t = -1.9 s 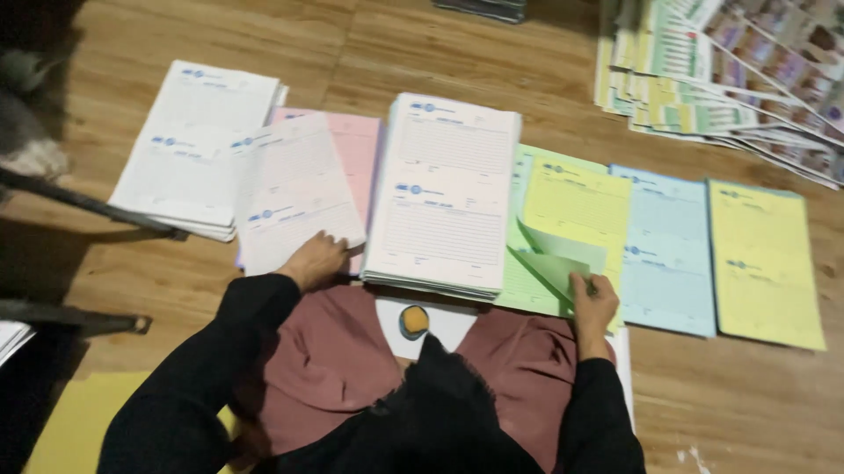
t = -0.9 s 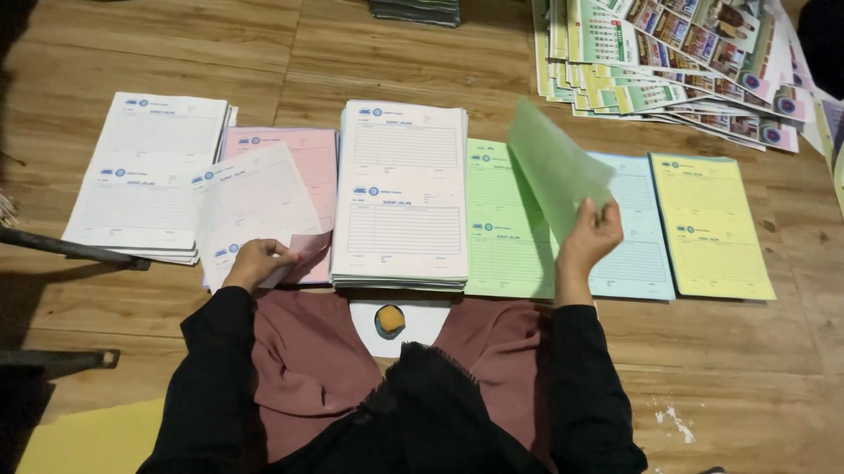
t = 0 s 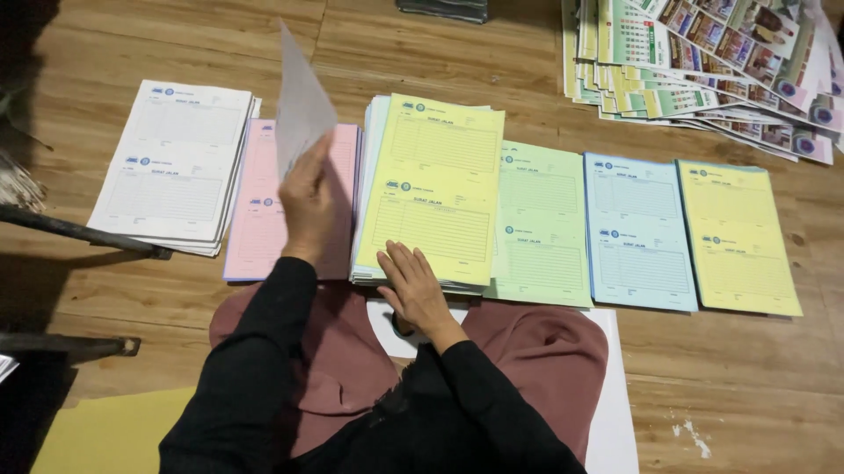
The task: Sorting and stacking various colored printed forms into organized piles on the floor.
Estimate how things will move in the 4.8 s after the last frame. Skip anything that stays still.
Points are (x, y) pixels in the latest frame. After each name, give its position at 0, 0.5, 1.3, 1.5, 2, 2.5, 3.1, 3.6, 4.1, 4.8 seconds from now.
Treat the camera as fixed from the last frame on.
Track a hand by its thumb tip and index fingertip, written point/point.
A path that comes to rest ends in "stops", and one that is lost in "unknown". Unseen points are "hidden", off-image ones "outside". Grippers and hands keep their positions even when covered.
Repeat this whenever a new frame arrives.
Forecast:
white and pink forms: (303, 112) (437, 162) (421, 169) stops
yellow, blue and green forms: (738, 237) (738, 237) (738, 237) (736, 211) (739, 210) (730, 181) (671, 219) (599, 168) (529, 201) (546, 214)
white and pink forms: (174, 163) (174, 163) (174, 163) (174, 163) (174, 163) (174, 163) (174, 163) (174, 163) (174, 163) (194, 158)
left hand: (321, 166)/(330, 136) (473, 251)/(493, 240) (459, 258)/(480, 236) (459, 255)/(479, 234) (462, 255)/(483, 234) (465, 252)/(480, 234) (463, 252)/(477, 234) (456, 257)/(469, 238) (262, 210)/(257, 174) (183, 221)/(186, 223)
right hand: (376, 287)/(377, 251) (633, 273)/(641, 257) (728, 283)/(729, 266) (738, 285)/(734, 285) (730, 279)/(730, 275) (679, 212)/(682, 223) (629, 289)/(632, 285) (576, 223)/(562, 224) (548, 248)/(534, 227) (532, 301)/(533, 295)

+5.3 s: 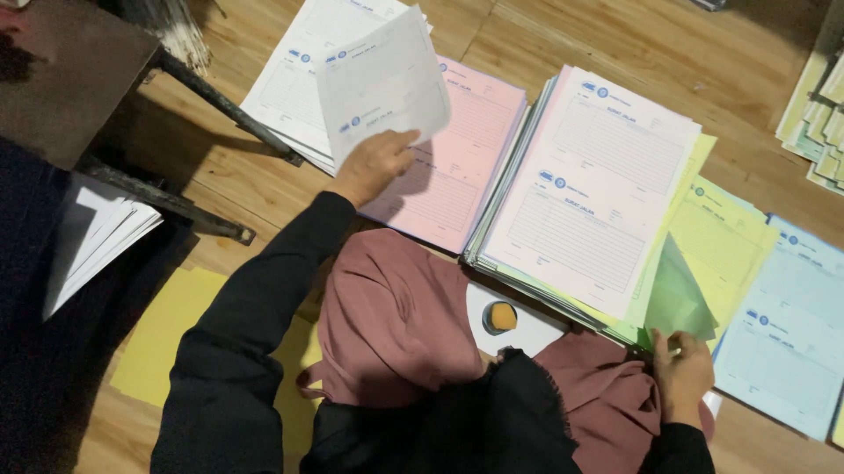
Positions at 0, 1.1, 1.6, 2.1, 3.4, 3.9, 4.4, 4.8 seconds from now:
yellow, blue and green forms: (709, 270) (626, 196) (624, 210) hidden hidden hidden hidden hidden
white and pink forms: (382, 90) (394, 153) (559, 13) (619, 176) (607, 174) stops
yellow, blue and green forms: outside outside outside outside outside outside outside (737, 263)
left hand: (403, 156)/(401, 158) (421, 217)/(417, 211) (523, 118)/(555, 60) (613, 282)/(646, 279) (621, 276)/(647, 268) (626, 276)/(651, 267) (615, 272)/(646, 262) (545, 233)/(596, 188)
right hand: (658, 333)/(672, 343) (556, 258)/(548, 246) (545, 289)/(560, 257) (829, 385)/outside (833, 349)/(832, 357) (773, 391)/(778, 384) (738, 292)/(732, 295) (637, 316)/(642, 311)

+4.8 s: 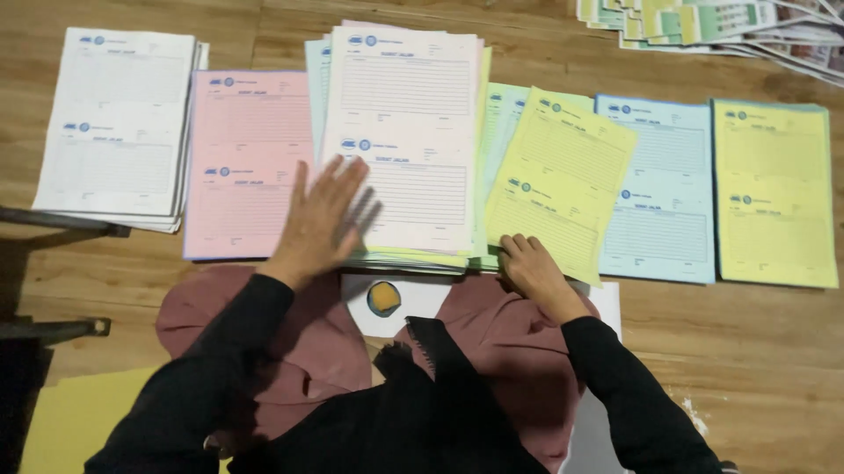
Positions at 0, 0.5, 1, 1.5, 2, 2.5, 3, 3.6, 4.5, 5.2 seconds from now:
yellow, blue and green forms: (561, 182) (570, 193) (562, 192) (559, 207) (563, 205) (466, 129) (375, 160) (479, 157) hidden hidden
white and pink forms: (116, 124) (116, 124) (155, 121) (151, 143) (226, 186) (234, 188) (236, 178) (367, 82) (394, 126) (394, 126)
yellow, blue and green forms: (774, 194) (774, 194) (774, 194) (774, 194) (774, 194) (774, 194) (774, 194) (774, 194) (774, 194) (756, 211)
left hand: (355, 224)/(366, 167) (170, 203)/(167, 177) (132, 181)/(133, 183) (207, 178)/(202, 190) (278, 258)/(289, 247) (289, 249)/(280, 249) (254, 223)/(246, 223) (426, 181)/(466, 159) (447, 225)/(472, 201) (447, 227)/(472, 203)
right hand: (505, 264)/(508, 258) (527, 273)/(527, 257) (532, 272)/(533, 260) (517, 265)/(531, 265) (593, 251)/(606, 248) (408, 184)/(390, 172) (353, 258)/(341, 238) (519, 245)/(528, 221) (744, 272)/(747, 260) (745, 284)/(765, 292)

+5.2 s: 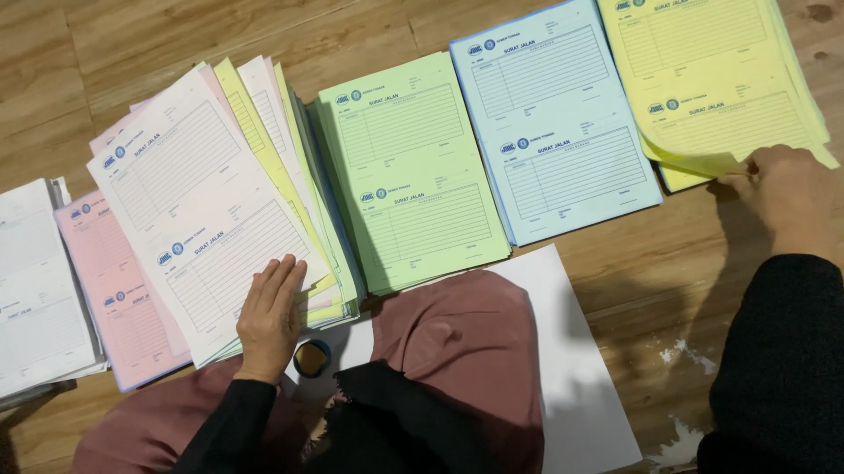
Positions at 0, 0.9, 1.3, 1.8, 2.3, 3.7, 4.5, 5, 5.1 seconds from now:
yellow, blue and green forms: (719, 76) (749, 67) (608, 109) (592, 103) (437, 151) (476, 183) (461, 181) (458, 172) (465, 169)
white and pink forms: (40, 287) (40, 287) (40, 287) (40, 287) (40, 287) (77, 279) (124, 285) (148, 310) (153, 309)
yellow form sheet: hidden (687, 129) (738, 116) stops
left hand: (296, 294)/(301, 263) (285, 280)/(298, 257) (288, 280)/(298, 255) (292, 283)/(295, 259) (287, 286)/(285, 267) (96, 348)/(104, 346) (203, 344)/(209, 319) (216, 349)/(215, 340) (222, 345)/(220, 339)
right hand: (731, 180)/(763, 180) (742, 123)/(728, 120) (569, 215)/(567, 196) (593, 186)/(598, 177) (404, 251)/(405, 248) (465, 278)/(479, 259) (443, 241)/(460, 252) (494, 215)/(505, 211) (511, 208)/(520, 205)

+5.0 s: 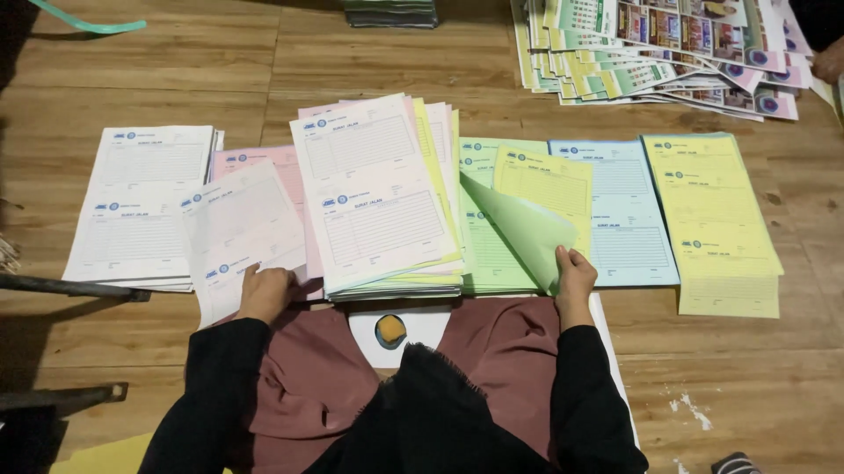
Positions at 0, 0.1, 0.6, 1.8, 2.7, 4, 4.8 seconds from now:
collated stack of forms: (380, 198) (380, 198) (380, 198) (380, 198) (402, 180) (393, 205) (396, 211)
yellow, blue and green forms: (530, 217) (535, 217) (459, 132) hidden hidden hidden hidden
white and pink forms: (245, 240) (248, 241) (251, 242) (390, 187) (394, 191) (392, 207) (394, 213)
left hand: (289, 295)/(289, 287) (294, 293)/(292, 288) (279, 278)/(276, 276) (436, 259)/(452, 242) (342, 118)/(320, 140) (342, 221)/(326, 226) (343, 235)/(326, 241)
right hand: (560, 248)/(564, 250) (574, 246)/(577, 248) (411, 191)/(407, 191) (447, 290)/(445, 277) (449, 145)/(468, 147) (467, 262)/(471, 256) (463, 274)/(467, 262)

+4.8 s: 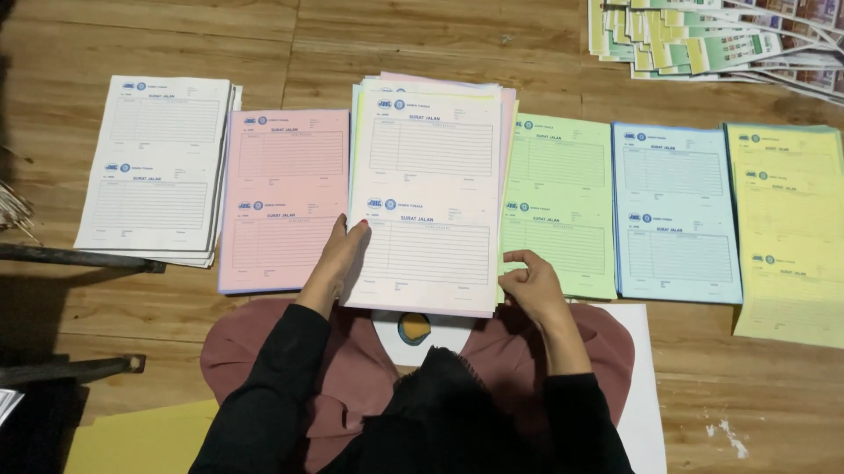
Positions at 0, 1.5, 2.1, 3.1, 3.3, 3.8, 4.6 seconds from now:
collated stack of forms: (427, 195) (416, 167) (418, 152) (421, 188) (423, 176) (422, 172) (431, 174)
white and pink forms: (425, 199) (417, 176) (420, 159) (421, 188) (422, 178) (422, 176) (431, 177)
left hand: (364, 219)/(344, 218) (428, 169)/(393, 106) (432, 250)/(396, 180) (344, 130)/(319, 139) (370, 104)/(342, 110) (345, 116)/(345, 111) (356, 111)/(348, 110)
right hand: (499, 279)/(504, 262) (450, 73)/(473, 46) (467, 117)/(484, 86) (488, 153)/(513, 146) (483, 128)/(507, 124) (502, 119)/(499, 113) (484, 116)/(499, 115)

